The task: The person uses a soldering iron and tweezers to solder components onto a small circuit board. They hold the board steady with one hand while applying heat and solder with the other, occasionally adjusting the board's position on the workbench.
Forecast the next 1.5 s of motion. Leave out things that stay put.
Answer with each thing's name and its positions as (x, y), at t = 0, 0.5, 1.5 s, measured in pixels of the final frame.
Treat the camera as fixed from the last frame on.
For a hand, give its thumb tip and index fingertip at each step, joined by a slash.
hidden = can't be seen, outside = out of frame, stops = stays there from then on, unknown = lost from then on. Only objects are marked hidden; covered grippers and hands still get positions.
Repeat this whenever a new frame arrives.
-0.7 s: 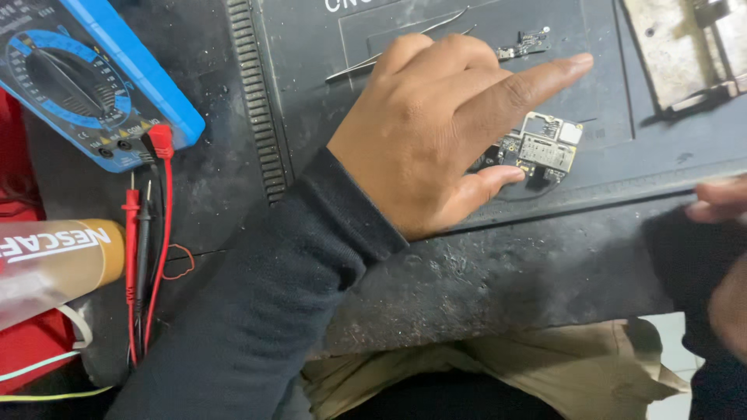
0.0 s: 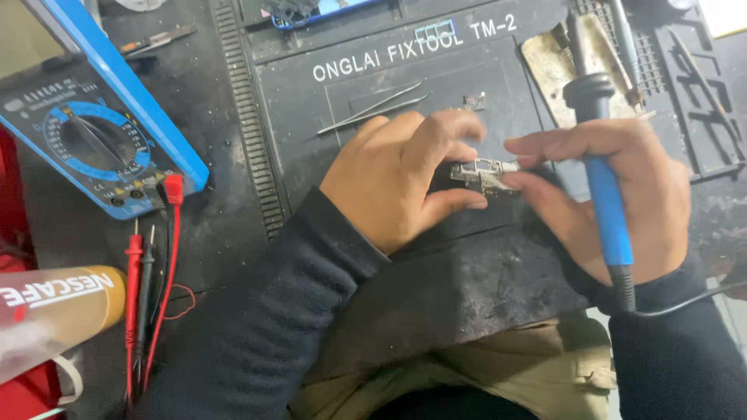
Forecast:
blue-handled soldering iron: (600, 163) (565, 165) (568, 166)
left hand: (485, 205)/(475, 127) (484, 201)/(445, 190) (481, 208)/(460, 174)
right hand: (507, 184)/(555, 149) (495, 184)/(519, 166) (499, 187)/(528, 173)

